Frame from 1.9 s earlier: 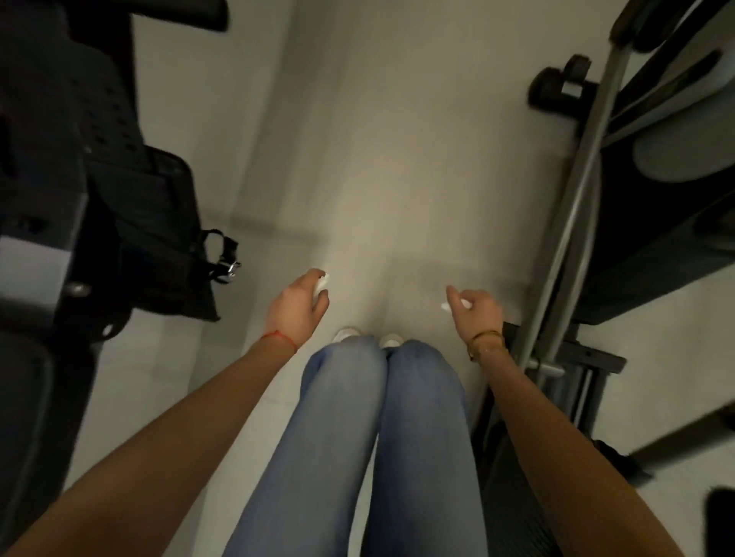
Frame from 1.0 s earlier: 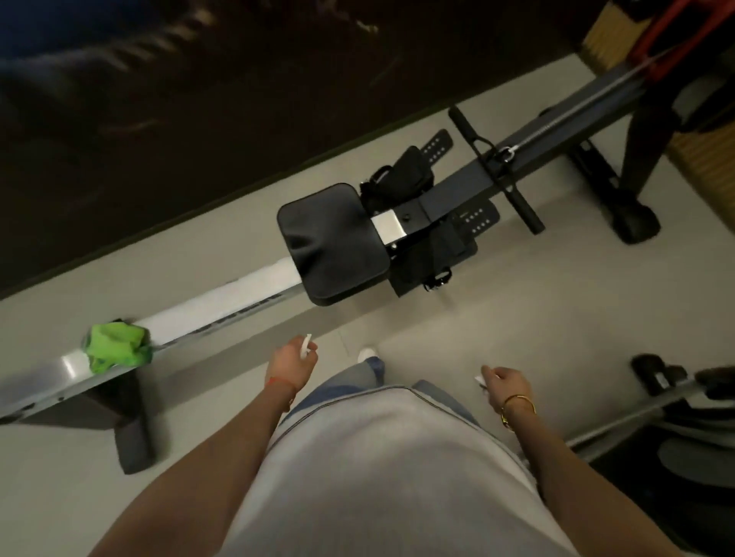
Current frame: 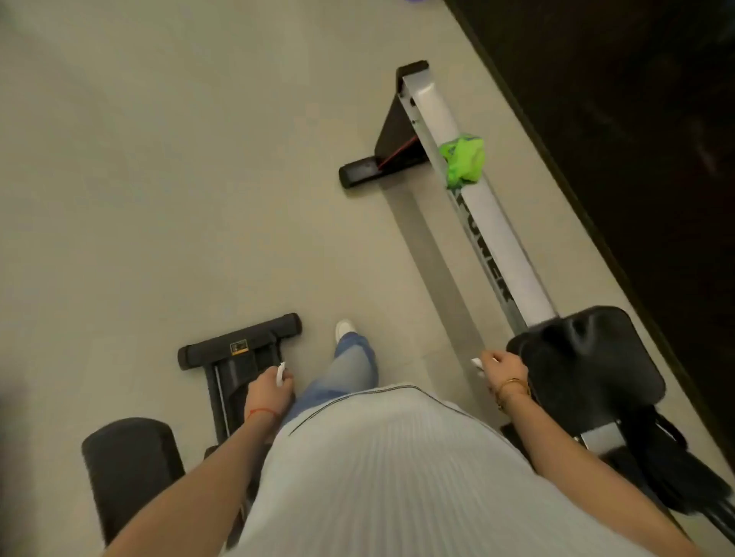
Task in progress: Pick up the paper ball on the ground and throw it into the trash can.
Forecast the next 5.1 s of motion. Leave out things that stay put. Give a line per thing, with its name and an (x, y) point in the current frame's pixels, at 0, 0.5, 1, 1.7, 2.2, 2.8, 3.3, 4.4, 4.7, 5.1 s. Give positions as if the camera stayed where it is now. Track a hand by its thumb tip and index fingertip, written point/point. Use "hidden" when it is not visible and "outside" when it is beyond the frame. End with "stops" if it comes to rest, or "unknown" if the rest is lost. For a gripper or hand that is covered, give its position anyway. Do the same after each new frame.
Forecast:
crumpled white paper: (280, 372) (242, 326) (221, 229) (212, 72) (268, 2) outside outside outside stops
crumpled white paper: (478, 363) (434, 307) (388, 172) (376, 101) (399, 29) outside outside outside stops
left hand: (286, 378)/(290, 383) (226, 287)/(232, 296) (195, 141)/(202, 140) outside outside outside outside outside outside outside
right hand: (484, 356)/(478, 367) (415, 270)/(413, 279) (352, 94)/(351, 105) outside/(342, 4) outside outside outside outside outside outside

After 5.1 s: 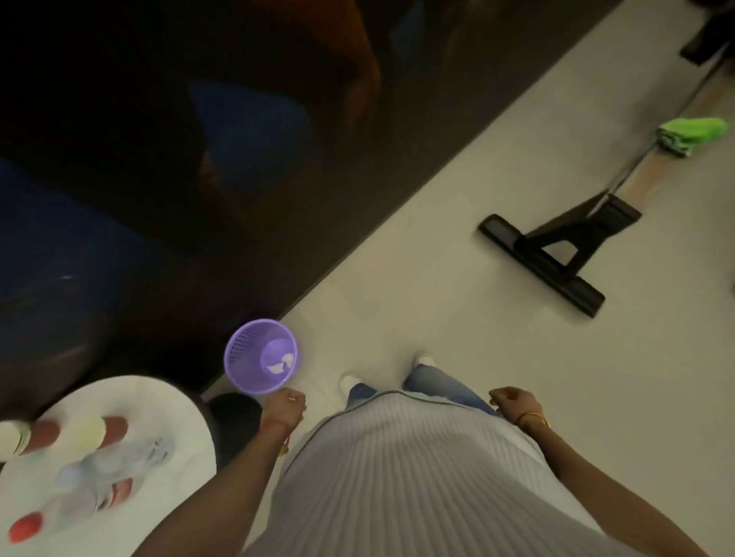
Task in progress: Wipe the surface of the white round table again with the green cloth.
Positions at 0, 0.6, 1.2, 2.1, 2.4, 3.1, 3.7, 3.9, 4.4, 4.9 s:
green cloth: (690, 134) (690, 134) (690, 134) (690, 134) (690, 134) (690, 134) (667, 135) (672, 129) outside outside
left hand: (299, 399)/(304, 406) (468, 376)/(469, 382) (616, 323)/(600, 325) outside outside outside (679, 153)/(663, 157) (690, 153)/(673, 158) outside outside
right hand: (493, 398)/(490, 403) (657, 535)/(646, 538) outside outside outside outside (691, 143)/(663, 132) (689, 129)/(666, 124) outside outside

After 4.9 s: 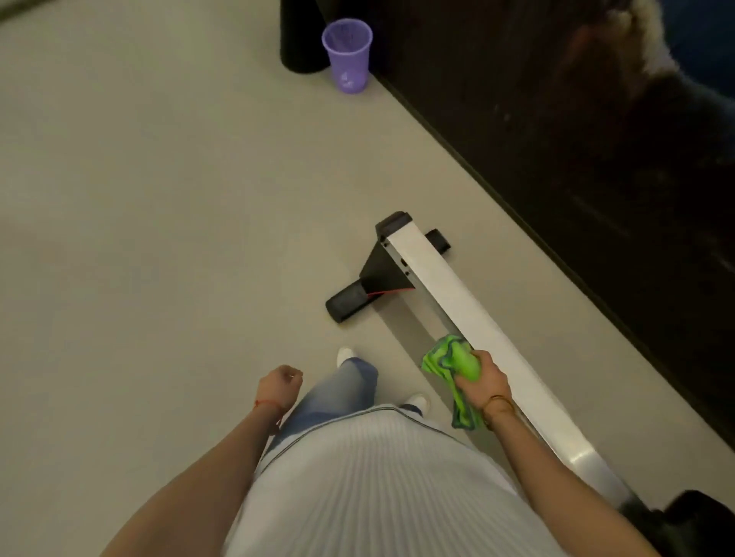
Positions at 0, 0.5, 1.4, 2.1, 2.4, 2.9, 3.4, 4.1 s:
green cloth: (452, 368) (337, 298) (263, 99) (257, 12) outside outside outside outside
left hand: (296, 379)/(300, 380) (167, 391)/(175, 396) (132, 177)/(141, 184) (132, 14)/(138, 23) outside outside outside outside
right hand: (452, 373)/(467, 357) (335, 306)/(353, 291) (260, 98)/(276, 95) (247, 3)/(270, 24) outside outside outside outside

